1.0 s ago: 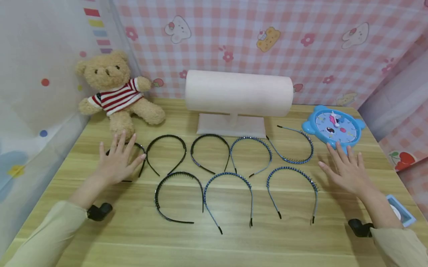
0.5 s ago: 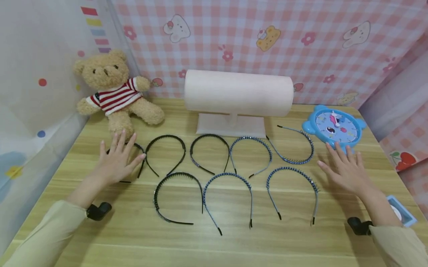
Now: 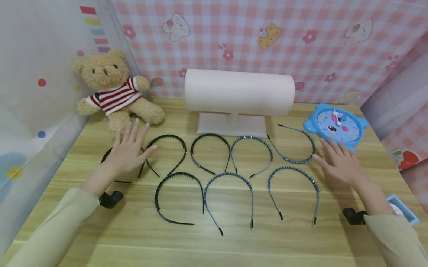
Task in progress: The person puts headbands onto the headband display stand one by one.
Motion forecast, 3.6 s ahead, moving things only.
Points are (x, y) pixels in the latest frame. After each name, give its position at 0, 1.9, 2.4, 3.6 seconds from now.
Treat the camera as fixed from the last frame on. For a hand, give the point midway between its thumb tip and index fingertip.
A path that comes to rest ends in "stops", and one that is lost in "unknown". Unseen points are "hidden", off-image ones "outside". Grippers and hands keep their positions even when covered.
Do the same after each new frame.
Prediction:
blue toothed headband: (314, 150) (320, 138) (314, 125) (294, 92)
right hand: (312, 147) (310, 134) (304, 115) (285, 77)

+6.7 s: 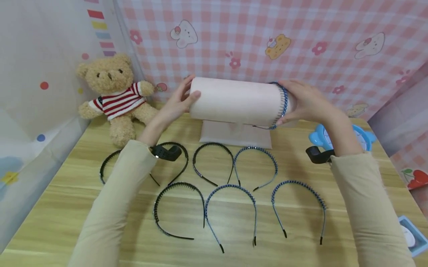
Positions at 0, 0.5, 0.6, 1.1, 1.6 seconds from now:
blue toothed headband: (285, 102) (258, 102) (253, 102) (236, 101) (215, 99)
right hand: (272, 104) (251, 101) (247, 100) (231, 98) (211, 96)

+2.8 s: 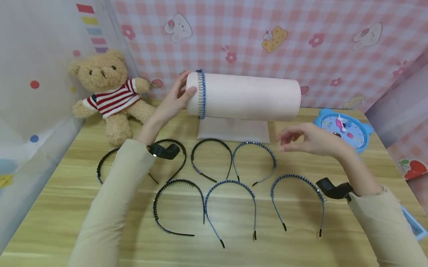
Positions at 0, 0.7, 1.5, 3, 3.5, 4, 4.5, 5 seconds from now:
blue toothed headband: (297, 177) (298, 176) (324, 152) (307, 97) (304, 99) (300, 99) stops
right hand: (273, 145) (293, 176) (316, 154) (298, 92) (299, 97) (295, 95) (291, 97) (290, 103)

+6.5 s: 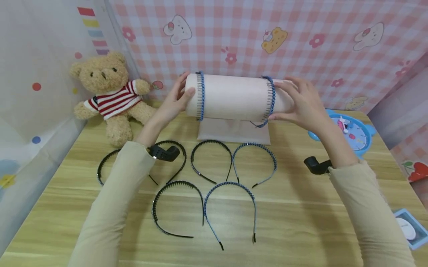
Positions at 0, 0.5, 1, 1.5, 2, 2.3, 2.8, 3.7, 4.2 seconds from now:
blue toothed headband: (257, 145) (257, 145) (257, 145) (260, 144) (280, 142) (305, 136) (329, 98) (303, 97) (300, 98)
right hand: (269, 104) (300, 111) (269, 152) (269, 151) (283, 147) (303, 141) (318, 102) (293, 98) (290, 99)

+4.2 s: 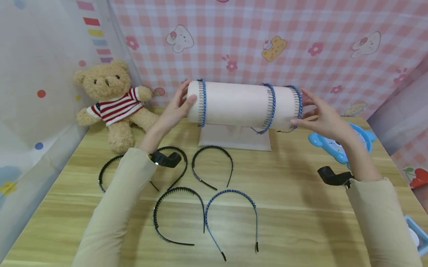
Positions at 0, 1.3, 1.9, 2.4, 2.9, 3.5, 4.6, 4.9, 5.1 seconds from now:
blue toothed headband: (273, 107) (273, 107) (267, 106) (241, 105) (235, 105) stops
blue toothed headband: (300, 105) (285, 105) (273, 106) (245, 105) (239, 104) (254, 105) (246, 112) stops
right hand: (290, 105) (275, 105) (266, 104) (242, 101) (237, 99) (249, 102) (233, 96) (232, 100) (227, 100)

